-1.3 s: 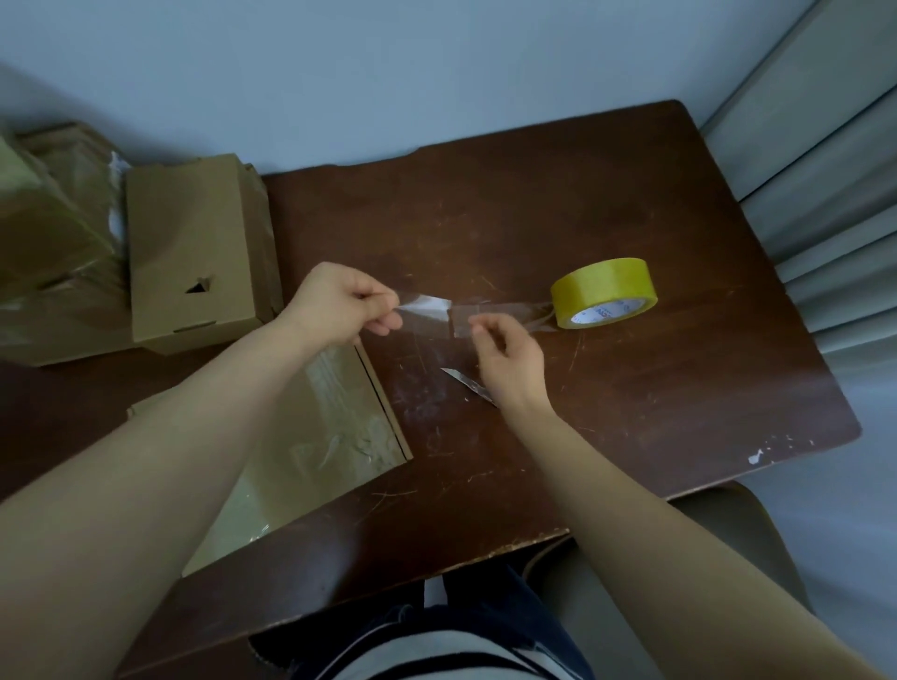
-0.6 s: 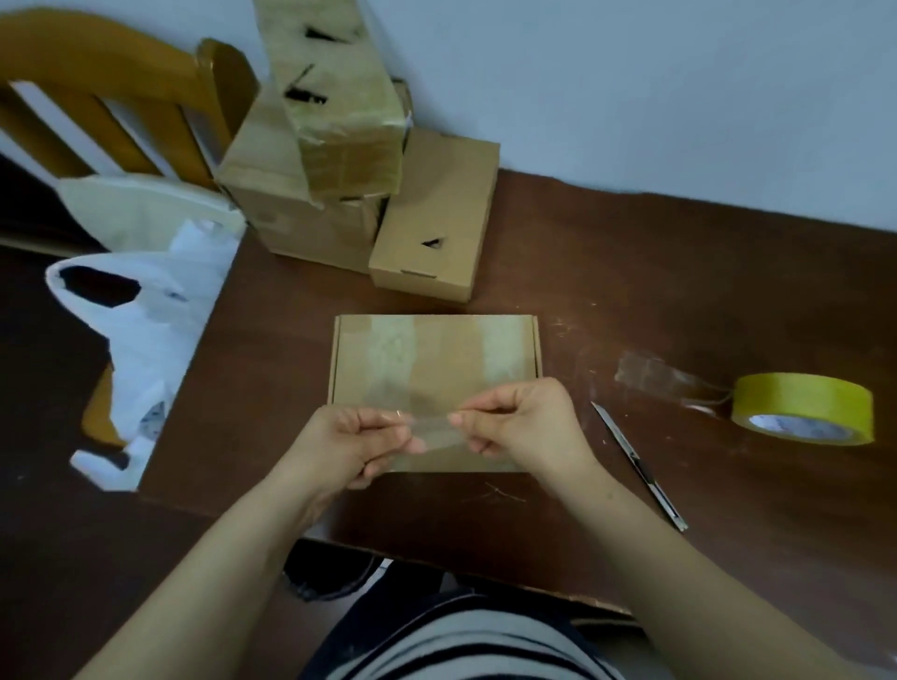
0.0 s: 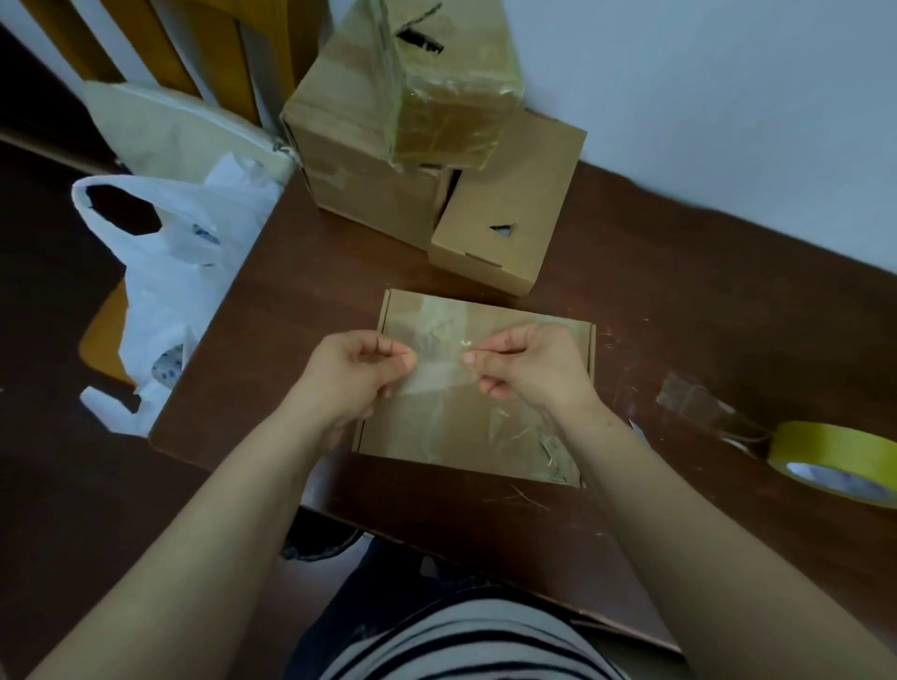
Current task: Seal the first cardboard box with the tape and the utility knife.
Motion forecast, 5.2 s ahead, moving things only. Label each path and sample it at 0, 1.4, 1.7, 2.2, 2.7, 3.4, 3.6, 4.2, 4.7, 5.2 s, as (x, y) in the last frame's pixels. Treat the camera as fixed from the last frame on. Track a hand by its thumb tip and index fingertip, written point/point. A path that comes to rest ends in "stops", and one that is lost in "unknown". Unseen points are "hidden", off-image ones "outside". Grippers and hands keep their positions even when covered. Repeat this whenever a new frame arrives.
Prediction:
clear tape piece: (439, 370) (435, 334) (435, 335) (432, 325) hidden hidden hidden hidden hidden hidden
left hand: (411, 358)/(410, 359) (432, 351)/(373, 318) (433, 353)/(376, 316) (456, 392)/(412, 327) (468, 433)/(420, 350) (451, 355)/(430, 298) (436, 332)/(412, 301) (430, 376)/(421, 315) (401, 368)/(396, 316) (418, 365)/(409, 316)
right hand: (457, 358)/(468, 353) (456, 294)/(445, 292) (461, 296)/(448, 294) (421, 307)/(419, 287) (417, 355)/(421, 302) (448, 336)/(450, 290) (457, 316)/(455, 287) (429, 358)/(433, 302) (411, 401)/(423, 338) (424, 351)/(422, 299)

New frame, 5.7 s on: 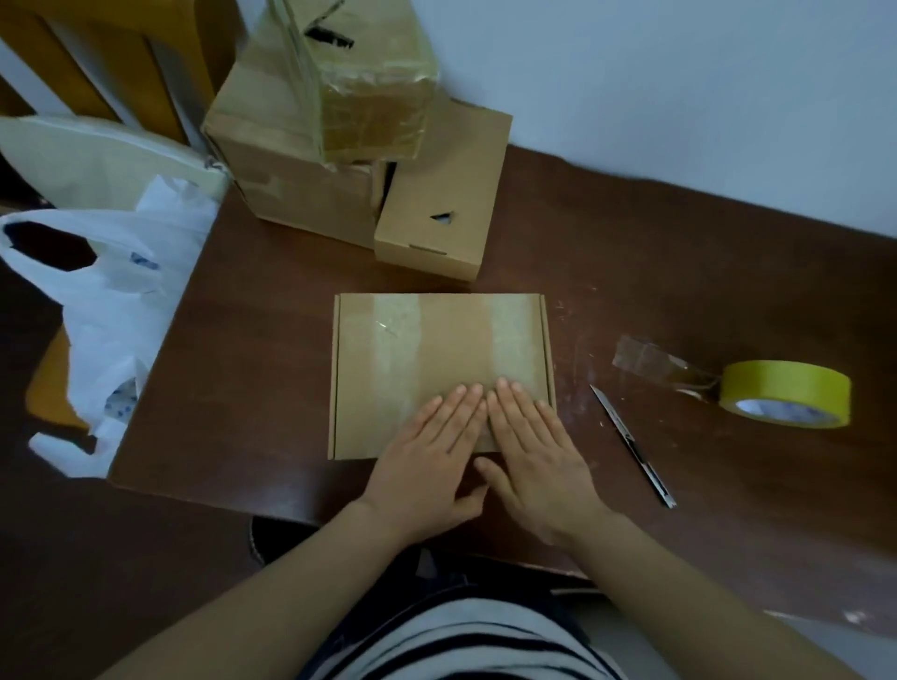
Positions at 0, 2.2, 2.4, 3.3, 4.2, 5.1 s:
yellow tape roll: (785, 394) (805, 418) (836, 382) (696, 523) (592, 583) (588, 616)
left hand: (481, 489)/(472, 411) (557, 401)/(551, 345) (581, 399)/(576, 372) (555, 289)/(552, 291) (519, 338)/(509, 344) (404, 403)/(415, 391)
right hand: (481, 456)/(493, 399) (725, 386)/(740, 384) (745, 351)/(739, 361) (632, 426)/(665, 377) (540, 535)/(567, 496) (533, 575)/(553, 503)

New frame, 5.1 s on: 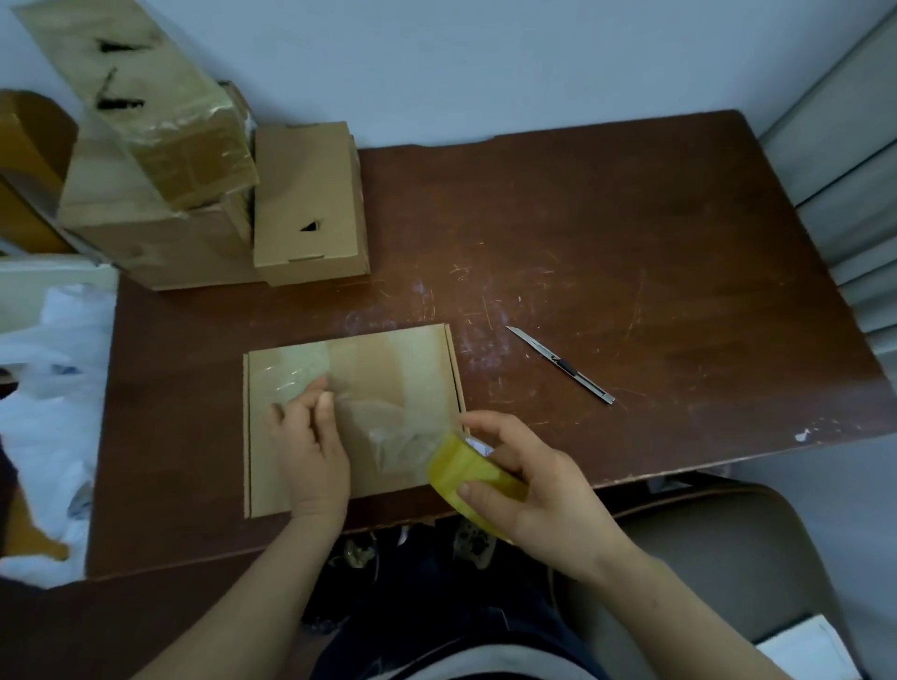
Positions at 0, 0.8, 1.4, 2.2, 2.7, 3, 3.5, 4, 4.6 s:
flat cardboard box: (357, 418) (357, 418) (357, 418) (357, 418) (357, 418) (357, 418) (373, 415) (340, 457) (298, 430)
yellow tape roll: (481, 487) (518, 521) (495, 521) (485, 502) (501, 493) (504, 497) (519, 503) (484, 386) (391, 331)
left hand: (321, 396)/(332, 383) (417, 275)/(411, 283) (410, 289)/(402, 292) (416, 288)/(410, 286) (484, 405)/(461, 353) (478, 420)/(462, 370) (377, 510)/(318, 421) (342, 478)/(323, 396) (405, 370)/(374, 312)
right hand: (459, 486)/(455, 420) (490, 496)/(491, 474) (476, 486)/(463, 451) (461, 460)/(449, 460) (476, 460)/(494, 395) (475, 457)/(496, 403) (474, 457)/(477, 447) (407, 318)/(420, 354) (330, 263)/(377, 284)

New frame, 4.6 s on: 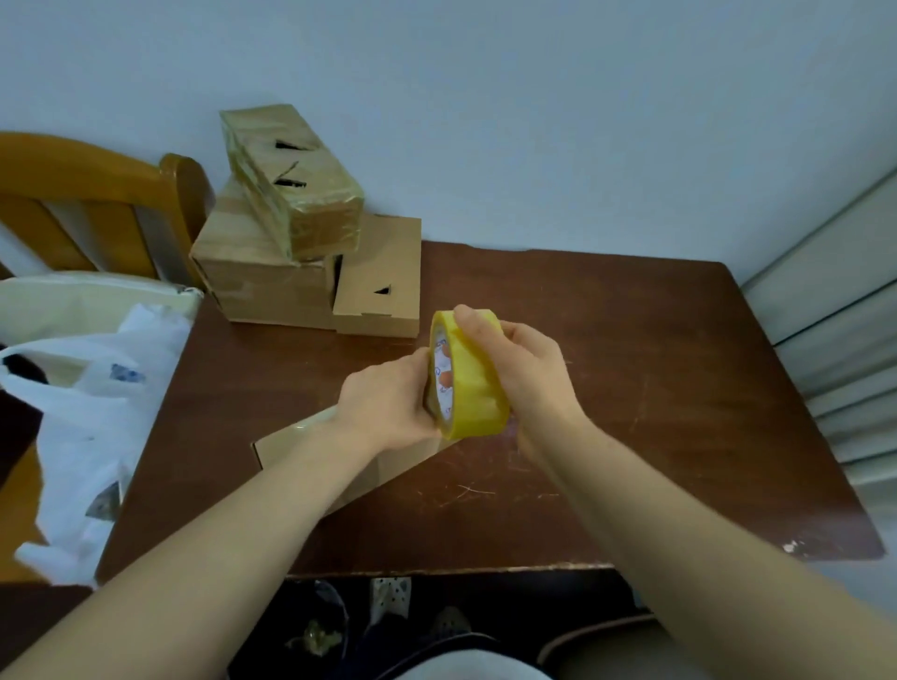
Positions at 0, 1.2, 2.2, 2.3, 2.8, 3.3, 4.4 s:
flat cardboard box: (357, 451) (340, 503) (320, 461) (305, 466) (304, 444) stops
yellow tape roll: (469, 373) (482, 517) (423, 450) (412, 441) (456, 522) (452, 516) (455, 513)
left hand: (456, 415)/(436, 364) (373, 436)/(371, 396) (346, 359)/(321, 325) (367, 414)/(330, 331) (372, 486)/(322, 403) (353, 422)/(320, 392) (377, 408)/(349, 373)
right hand: (447, 312)/(457, 338) (427, 460)/(475, 478) (380, 427)/(393, 442) (365, 404)/(382, 430) (404, 472)/(432, 514) (395, 461)/(410, 463) (389, 479)/(415, 462)

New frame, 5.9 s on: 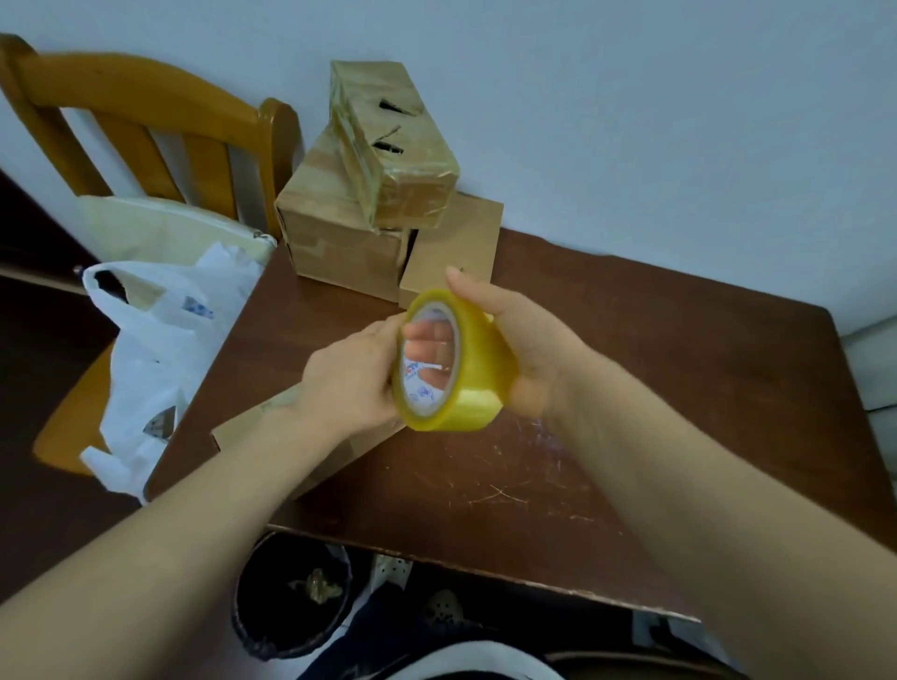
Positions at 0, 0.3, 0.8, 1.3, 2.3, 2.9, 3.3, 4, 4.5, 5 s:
flat cardboard box: (325, 428) (343, 411) (353, 443) (358, 471) (337, 422) (346, 424) stops
yellow tape roll: (453, 360) (503, 445) (488, 465) (480, 466) (444, 430) (507, 519) (510, 519) (496, 507) stops
left hand: (432, 379)/(421, 319) (424, 390)/(423, 301) (401, 399)/(393, 325) (440, 358)/(406, 319) (407, 477)/(358, 392) (408, 480)/(360, 391) (421, 479)/(361, 391) (456, 401)/(416, 356) (416, 354)/(382, 318) (457, 421)/(430, 363)
right hand: (429, 275)/(403, 320) (455, 370)/(451, 399) (438, 412)/(456, 436) (431, 414)/(446, 442) (414, 381)/(428, 422) (466, 471)/(484, 501) (465, 476)/(483, 493) (459, 459)/(469, 489) (450, 461)/(463, 493) (444, 460)/(463, 486)

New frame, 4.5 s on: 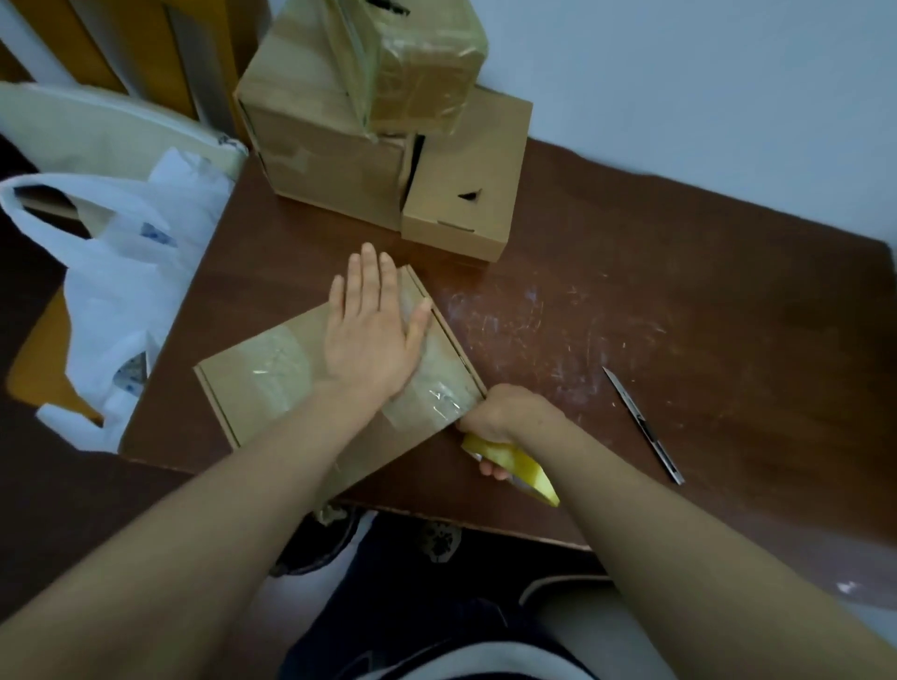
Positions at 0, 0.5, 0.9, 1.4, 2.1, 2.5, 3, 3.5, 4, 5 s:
flat cardboard box: (339, 384) (339, 384) (339, 384) (362, 396) (363, 385) (374, 400) stops
yellow tape roll: (512, 468) (516, 474) (541, 524) (567, 562) (550, 543) (541, 532) (542, 538) (541, 538) (543, 539) (521, 550)
metal utility knife: (643, 425) (643, 425) (643, 425) (643, 425) (643, 425) (643, 425) (640, 419) (606, 421) (561, 426) (573, 389)
left hand: (427, 304)/(384, 258) (476, 384)/(442, 313) (488, 432)/(457, 329) (502, 426)/(456, 327) (494, 434)/(470, 329) (523, 471)/(534, 504) (518, 484)/(534, 498) (508, 477)/(534, 492) (513, 482)/(533, 486) (505, 478)/(517, 498)
right hand: (464, 422)/(479, 457) (458, 423)/(478, 450) (523, 471)/(537, 521) (538, 515)/(556, 558) (519, 476)/(532, 520) (538, 505)/(553, 525) (643, 434)/(664, 411) (606, 426)/(585, 411) (541, 430)/(516, 432) (569, 378)/(559, 363)

